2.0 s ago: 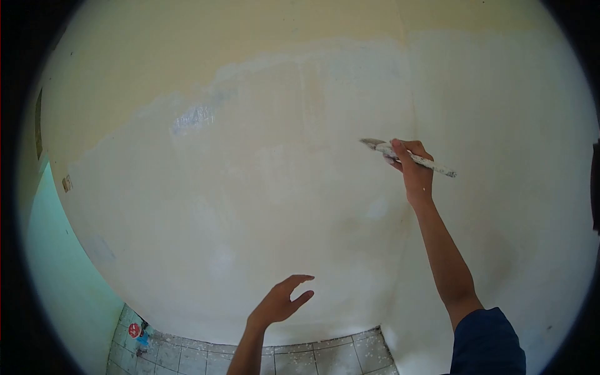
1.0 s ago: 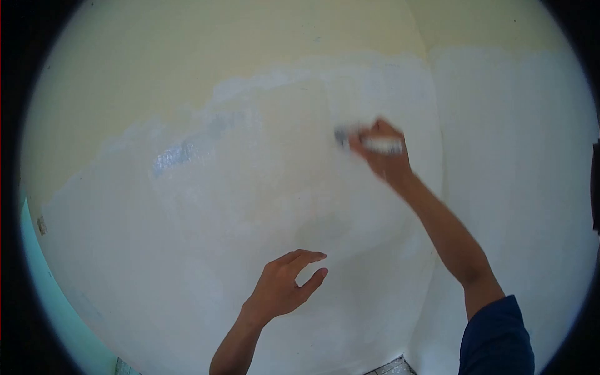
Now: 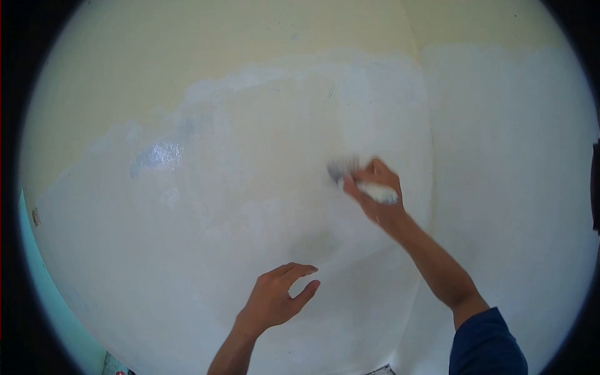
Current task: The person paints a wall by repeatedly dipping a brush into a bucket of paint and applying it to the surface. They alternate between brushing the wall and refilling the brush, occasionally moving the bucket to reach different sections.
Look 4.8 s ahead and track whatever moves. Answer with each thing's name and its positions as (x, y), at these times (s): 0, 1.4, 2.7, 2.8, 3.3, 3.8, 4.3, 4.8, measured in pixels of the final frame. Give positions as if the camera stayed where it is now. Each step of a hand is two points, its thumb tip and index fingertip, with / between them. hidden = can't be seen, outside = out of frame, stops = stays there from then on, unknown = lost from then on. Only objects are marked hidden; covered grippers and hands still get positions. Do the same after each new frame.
white-handled paintbrush: (361, 185) (391, 199) (432, 310) (425, 321) (338, 368) outside outside hidden
left hand: (315, 284)/(313, 272) (349, 283)/(350, 271) (320, 364)/(321, 355) outside/(305, 369) unknown
right hand: (346, 181)/(355, 182) (378, 194)/(384, 195) (432, 301)/(434, 295) (427, 313)/(426, 307) (337, 365)/(330, 363) outside unknown

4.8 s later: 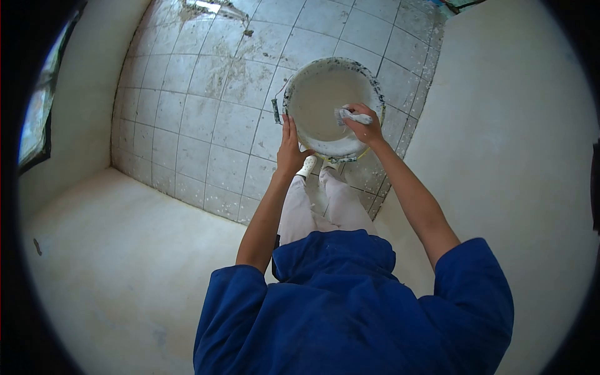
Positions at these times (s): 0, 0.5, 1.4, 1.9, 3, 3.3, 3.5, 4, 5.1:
white-handled paintbrush: (352, 116) (338, 119) (366, 149) (368, 148) (390, 131) (440, 223) (426, 347) outside outside
left hand: (315, 153)/(288, 116) (314, 152)/(290, 115) (316, 151)/(292, 114) (317, 153)/(292, 116) (317, 155)/(295, 118) (310, 152)/(310, 120) (362, 181)/(375, 159) outside (368, 334)/(373, 339)
right hand: (347, 120)/(348, 109) (332, 126)/(334, 117) (360, 147)/(367, 141) (364, 147)/(370, 139) (399, 132)/(397, 130) (446, 229)/(447, 224) (427, 351)/(431, 348) outside outside

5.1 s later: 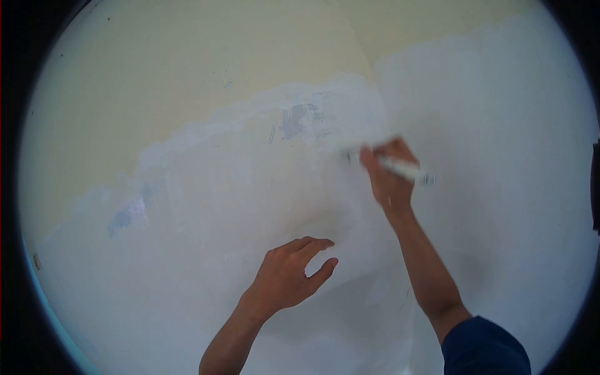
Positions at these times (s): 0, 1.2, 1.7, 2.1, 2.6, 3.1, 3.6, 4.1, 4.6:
white-handled paintbrush: (386, 164) (300, 181) (291, 171) (305, 190) (308, 113) (297, 106) (343, 94) (401, 162) (397, 184)
left hand: (333, 263)/(330, 248) (285, 247)/(282, 236) (280, 248)/(278, 237) (294, 244)/(290, 233) (305, 245)/(299, 233) (286, 244)/(283, 233) (298, 243)/(295, 233) (339, 233)/(336, 221) (328, 242)/(326, 231)
right hand: (363, 155)/(369, 160) (281, 171)/(288, 169) (263, 165)/(272, 163) (282, 176)/(289, 176) (284, 110)/(290, 102) (274, 112)/(277, 100) (317, 93)/(324, 89) (381, 153)/(390, 158) (379, 178)/(387, 183)

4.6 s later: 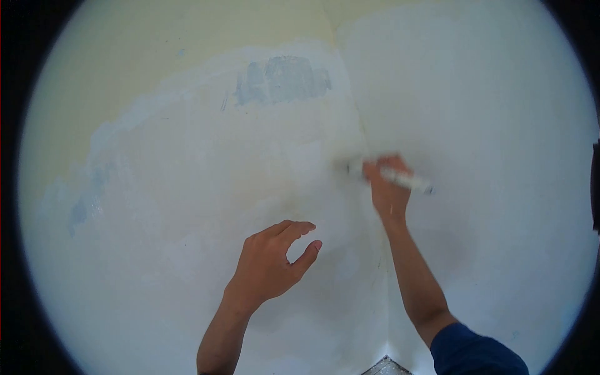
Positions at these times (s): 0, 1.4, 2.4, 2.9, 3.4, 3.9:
white-handled paintbrush: (382, 174) (366, 228) (356, 271) (314, 255) (299, 268) (357, 329)
left hand: (315, 244)/(311, 231) (292, 272)/(287, 259) (294, 273)/(293, 261) (274, 299)/(270, 288) (259, 351)/(258, 342) outside
right hand: (364, 167)/(371, 173) (351, 220)/(358, 222) (351, 265)/(356, 270) (307, 254)/(314, 254) (294, 259)/(298, 264) (349, 325)/(358, 314)

